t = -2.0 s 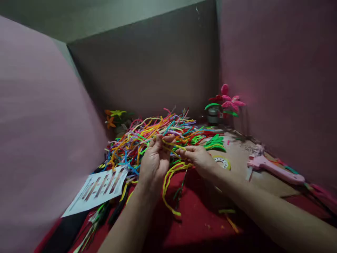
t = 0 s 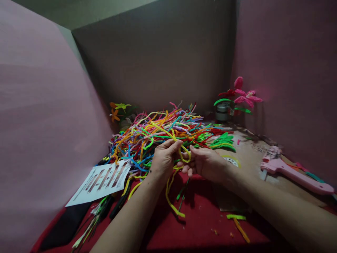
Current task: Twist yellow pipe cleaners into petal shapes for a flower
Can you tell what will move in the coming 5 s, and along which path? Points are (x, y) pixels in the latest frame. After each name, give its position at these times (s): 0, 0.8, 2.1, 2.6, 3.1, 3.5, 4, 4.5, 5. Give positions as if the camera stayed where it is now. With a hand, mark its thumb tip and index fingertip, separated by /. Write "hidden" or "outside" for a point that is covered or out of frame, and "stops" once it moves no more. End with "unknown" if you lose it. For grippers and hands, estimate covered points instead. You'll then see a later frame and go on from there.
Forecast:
yellow pipe cleaner: (178, 143) (181, 145) (182, 147) (184, 145) (184, 145) (182, 145) stops
left hand: (182, 142)/(181, 146) (187, 147)/(185, 153) (189, 151)/(191, 151) (190, 153)/(193, 154) (191, 154)/(192, 156) (189, 152)/(190, 154) (189, 150)/(186, 154) (184, 147)/(180, 154) (186, 149)/(183, 156)
right hand: (188, 149)/(183, 158) (187, 152)/(187, 162) (188, 158)/(185, 161) (190, 162)/(186, 165) (189, 165)/(191, 165) (188, 160)/(186, 163) (189, 161)/(195, 173) (189, 158)/(185, 162) (186, 159)/(185, 163)

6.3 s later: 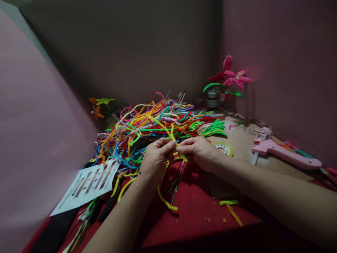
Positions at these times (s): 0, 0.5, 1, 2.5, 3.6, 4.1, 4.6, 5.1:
yellow pipe cleaner: (173, 139) (174, 140) (175, 142) (169, 158) (177, 142) (174, 145) (176, 137) (172, 154)
left hand: (177, 142)/(174, 145) (178, 142)/(176, 146) (176, 145)/(177, 141) (174, 154)/(177, 154) (174, 151)/(175, 153) (174, 151)/(173, 157) (174, 156)/(172, 161) (170, 150)/(169, 156)
right hand: (176, 150)/(179, 151) (176, 149)/(180, 150) (178, 150)/(181, 151) (176, 153)/(176, 155) (177, 150)/(177, 154) (177, 152)/(176, 155) (175, 154)/(172, 153) (175, 155)/(173, 163)

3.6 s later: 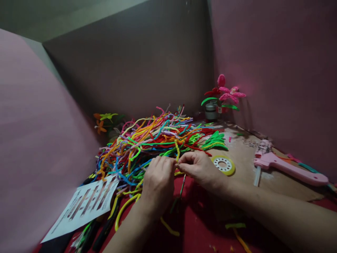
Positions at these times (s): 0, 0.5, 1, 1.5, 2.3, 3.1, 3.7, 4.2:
yellow pipe cleaner: (177, 157) (174, 161) (177, 153) (173, 170) (172, 165) (172, 166) (176, 168) (179, 175)
left hand: (175, 167)/(176, 169) (175, 167)/(174, 173) (175, 172)/(173, 179) (171, 166)/(170, 172) (167, 160)/(167, 166) (168, 161)/(168, 167) (175, 165)/(177, 168) (175, 162)/(175, 164)
right hand: (178, 165)/(178, 170) (178, 168)/(177, 171) (176, 171)/(173, 170) (176, 172)/(174, 180) (174, 168)/(174, 178) (175, 172)/(178, 184) (177, 173)/(183, 178) (171, 172)/(173, 181)

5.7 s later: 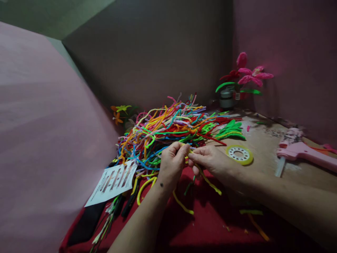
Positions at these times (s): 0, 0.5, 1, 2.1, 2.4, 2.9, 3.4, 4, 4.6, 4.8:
yellow pipe cleaner: (192, 155) (193, 169) (191, 166) (190, 169) (194, 147) (203, 141) (204, 137) (200, 138) (202, 137) (203, 137)
left hand: (189, 145)/(188, 153) (189, 150)/(190, 158) (191, 149)/(189, 158) (191, 147)/(190, 153) (194, 148)/(192, 154) (206, 165)/(200, 174) (190, 159)/(193, 156) (201, 163)/(214, 157) (192, 150)/(190, 147) (191, 149)/(196, 156)
right hand: (184, 154)/(189, 165) (186, 163)/(192, 173) (185, 159)/(187, 170) (187, 161)/(196, 166) (192, 148)/(195, 152) (202, 137)/(206, 138) (204, 132)/(209, 130) (198, 141)/(201, 142) (202, 133)/(205, 133) (203, 131)/(205, 131)

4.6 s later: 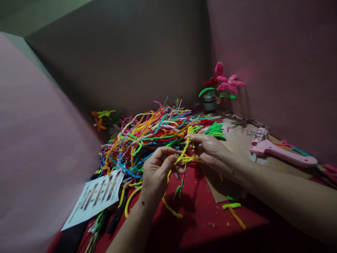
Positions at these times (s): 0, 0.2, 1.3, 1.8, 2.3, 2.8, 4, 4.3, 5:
yellow pipe cleaner: (187, 143) (188, 142) (188, 145) (189, 145) (189, 145) (191, 144) (188, 148) (187, 151) (178, 150)
left hand: (178, 156)/(176, 153) (177, 155)/(183, 161) (174, 161)/(173, 167) (171, 150)/(182, 165) (177, 163)/(176, 168) (183, 166)/(178, 175) (188, 172)/(192, 158) (188, 171)/(200, 169) (180, 163)/(182, 165)
right hand: (187, 138)/(190, 138) (188, 136)/(190, 136) (190, 138)/(194, 135) (189, 138)/(192, 135) (189, 138)/(193, 136) (191, 135)/(193, 135) (187, 146)/(191, 142) (185, 149)/(188, 147) (182, 158)/(185, 162)

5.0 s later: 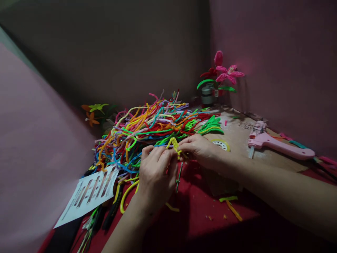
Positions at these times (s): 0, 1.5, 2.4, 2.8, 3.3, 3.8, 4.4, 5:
yellow pipe cleaner: (175, 144) (173, 146) (174, 142) (176, 144) (177, 146) (173, 145) (179, 152) (172, 146)
left hand: (177, 158)/(179, 160) (179, 161)/(182, 158) (180, 156)/(178, 156) (178, 166)/(184, 167) (180, 159)/(178, 157) (174, 150)/(177, 154) (181, 158)/(179, 162) (172, 153)/(171, 154)
right hand: (178, 152)/(181, 156) (178, 156)/(180, 160) (180, 148)/(178, 145) (180, 149)/(181, 148) (180, 148)/(181, 149) (174, 150)/(174, 154) (176, 142)/(181, 149) (173, 150)/(181, 154)

